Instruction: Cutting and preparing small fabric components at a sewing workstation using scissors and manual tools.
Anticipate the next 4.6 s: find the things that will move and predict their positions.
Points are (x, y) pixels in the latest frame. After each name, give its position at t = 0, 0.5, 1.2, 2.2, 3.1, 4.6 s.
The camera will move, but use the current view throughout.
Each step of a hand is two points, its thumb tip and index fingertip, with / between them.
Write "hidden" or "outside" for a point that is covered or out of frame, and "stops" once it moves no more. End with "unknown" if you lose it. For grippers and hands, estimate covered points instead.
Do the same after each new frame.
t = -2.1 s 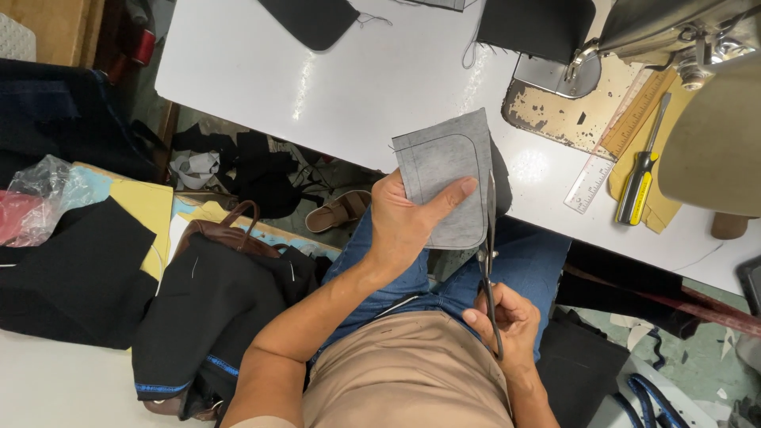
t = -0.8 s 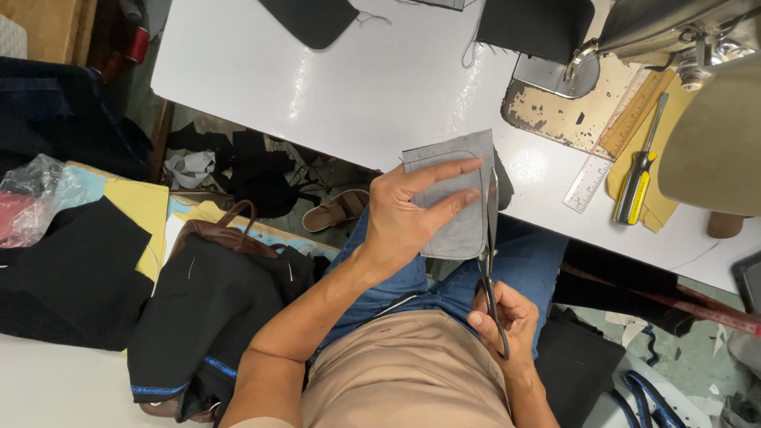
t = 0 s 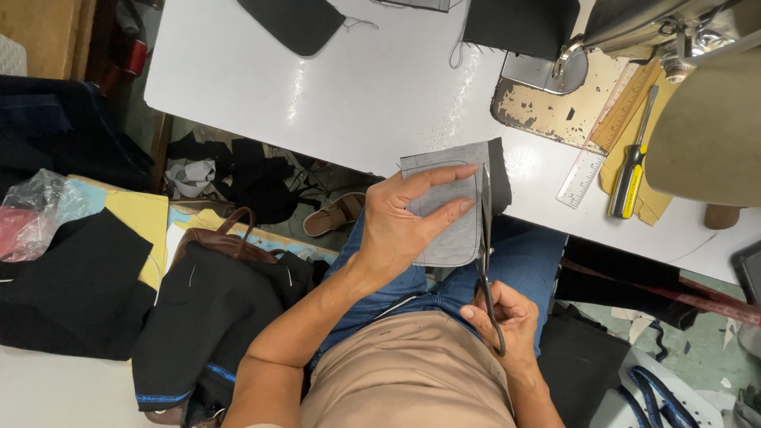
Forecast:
black fabric pocket flap with grey interfacing: (447, 200) (444, 199) (448, 208) (443, 209) (426, 209) (422, 214)
left hand: (470, 201)/(471, 172) (466, 197)/(467, 185) (470, 209)/(472, 193) (464, 215)/(473, 200) (448, 219)/(465, 208) (447, 229)/(466, 218)
right hand: (462, 306)/(485, 321) (464, 309)/(484, 321) (464, 299)/(487, 317) (468, 311)/(499, 330) (472, 320)/(500, 334) (475, 317)/(505, 333)

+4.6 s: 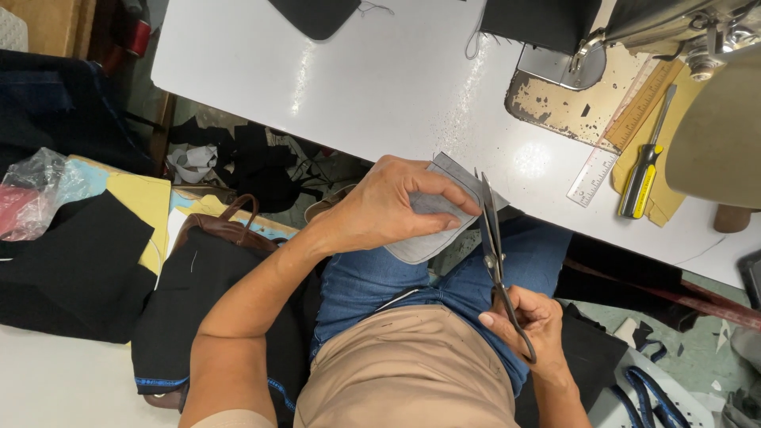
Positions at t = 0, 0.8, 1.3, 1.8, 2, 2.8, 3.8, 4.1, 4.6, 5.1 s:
black fabric pocket flap with grey interfacing: (433, 206) (426, 194) (424, 192) (418, 189) (419, 190) (420, 209) (417, 132) (409, 133) (503, 146) (488, 156)
large metal scissors with dark handles: (496, 262) (495, 260) (493, 254) (488, 251) (486, 250) (487, 248) (663, 168) (652, 145) (729, 214) (729, 214)
left hand: (458, 222)/(478, 211) (442, 214)/(468, 208) (440, 209)/(466, 198) (434, 205)/(463, 197) (434, 210)/(463, 202) (431, 224)/(462, 222) (399, 124)/(387, 92) (391, 125)/(382, 118) (501, 190)/(505, 183) (490, 178)/(507, 177)
right hand: (479, 312)/(509, 329) (481, 311)/(514, 326) (482, 302)/(509, 315) (476, 297)/(507, 313) (476, 299)/(505, 312) (471, 299)/(498, 310) (622, 204)/(645, 221) (633, 209)/(669, 187) (523, 229)/(540, 168) (508, 193)/(501, 180)

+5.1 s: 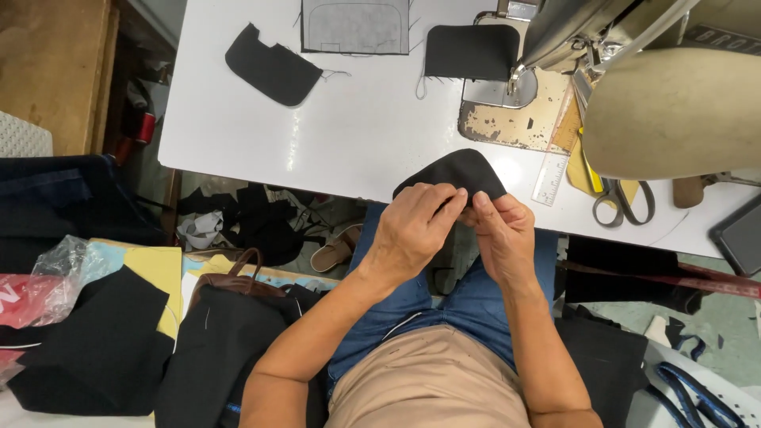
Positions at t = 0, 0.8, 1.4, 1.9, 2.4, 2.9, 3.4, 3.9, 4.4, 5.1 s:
black fabric pocket flap with grey interfacing: (454, 175) (492, 221) (475, 230) (479, 229) (476, 224) (478, 221) (471, 212) (465, 206) (444, 204) (473, 207)
left hand: (453, 192)/(466, 188) (487, 227)/(495, 209) (471, 198)/(472, 200) (467, 197)/(470, 198) (467, 195)/(468, 195) (484, 219)/(475, 207) (460, 211)/(459, 209) (457, 191)/(453, 195) (447, 185)/(437, 185) (467, 228)/(472, 229)
right hand: (484, 204)/(476, 194) (484, 201)/(489, 187) (461, 223)/(468, 223) (502, 211)/(480, 220) (489, 221)/(479, 225) (511, 202)/(479, 220) (465, 224)/(479, 207) (444, 227)/(455, 210) (442, 233)/(443, 238) (468, 218)/(490, 185)

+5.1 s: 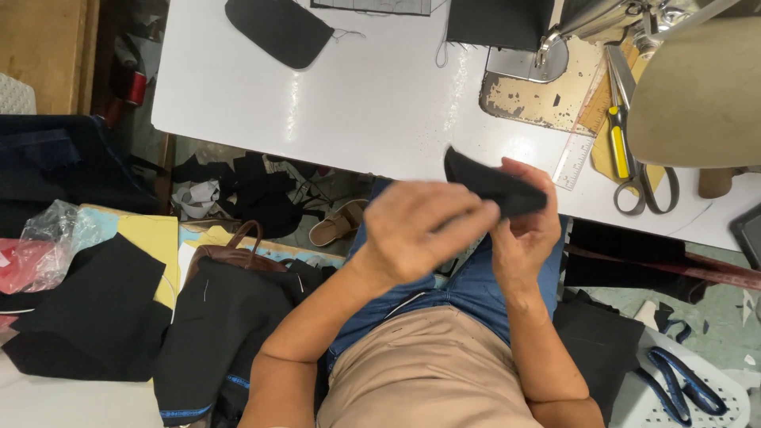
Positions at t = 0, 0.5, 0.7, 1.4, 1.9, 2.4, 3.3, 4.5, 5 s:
black fabric pocket flap with grey interfacing: (495, 187) (529, 216) (529, 216) (532, 210) (529, 206) (541, 204) (514, 185) stops
left hand: (490, 209)/(497, 211) (493, 215)/(511, 198) (493, 217)/(519, 206) (506, 240)/(530, 216) (511, 221)/(530, 213) (523, 216)/(536, 216) (496, 161)/(490, 161) (494, 152)/(487, 159) (503, 196)/(499, 177)
right hand: (486, 198)/(511, 164) (517, 200)/(511, 194) (508, 203)/(519, 191) (485, 184)/(492, 155) (482, 184)/(484, 166) (490, 192)/(493, 179) (540, 182)/(513, 167) (498, 197)/(507, 172) (514, 193)/(502, 185)

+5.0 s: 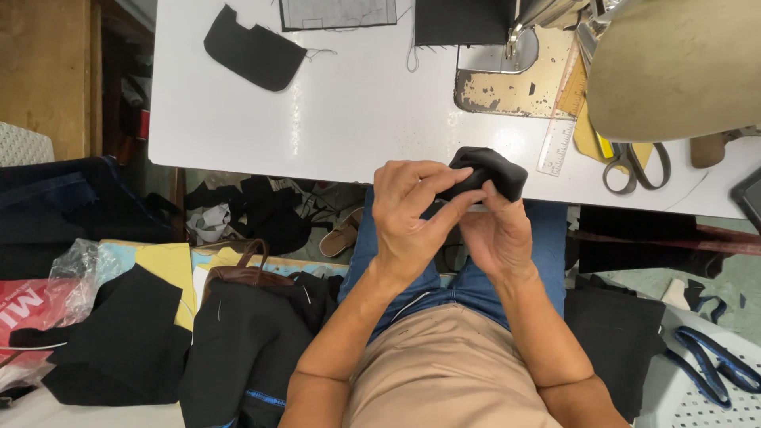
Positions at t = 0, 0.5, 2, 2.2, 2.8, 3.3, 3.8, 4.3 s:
black fabric pocket flap with grey interfacing: (485, 174) (492, 185) (496, 257) (487, 263) (478, 247) (478, 245) (483, 253) (481, 251)
left hand: (475, 188)/(466, 169) (457, 207)/(453, 200) (463, 242)/(470, 265) (449, 252)/(449, 273) (483, 232)/(483, 216) (478, 232)/(480, 231) (485, 230)/(481, 225) (479, 228)/(479, 220)
right hand: (488, 183)/(476, 177) (531, 170)/(528, 182) (485, 230)/(487, 224) (492, 230)/(490, 229) (494, 231)/(486, 224) (483, 241)/(489, 235) (504, 224)/(500, 229) (496, 226)/(495, 227)

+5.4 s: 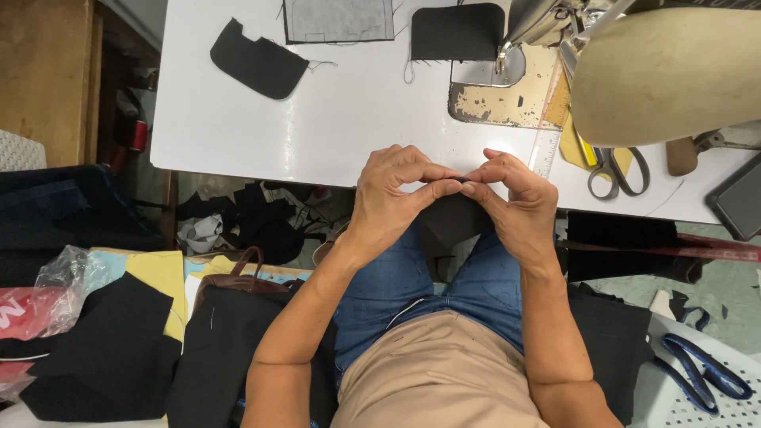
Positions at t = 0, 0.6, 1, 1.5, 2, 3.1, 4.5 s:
black fabric pocket flap with grey interfacing: (452, 214) (452, 213) (467, 186) (454, 204) (455, 214) (459, 223) (404, 190)
yellow and black screwdriver: (584, 143) (584, 143) (584, 143) (584, 143) (584, 143) (584, 143) (534, 183)
left hand: (459, 187)/(456, 177) (463, 191)/(459, 184) (445, 167)/(441, 163) (470, 207)/(457, 173) (459, 199)/(454, 195) (465, 208)/(465, 200) (397, 174)/(402, 168)
right hand: (457, 184)/(467, 179) (453, 200)/(472, 178) (478, 198)/(499, 167) (473, 198)/(481, 197) (472, 196)/(484, 191) (465, 212)/(477, 203) (524, 190)/(534, 169)

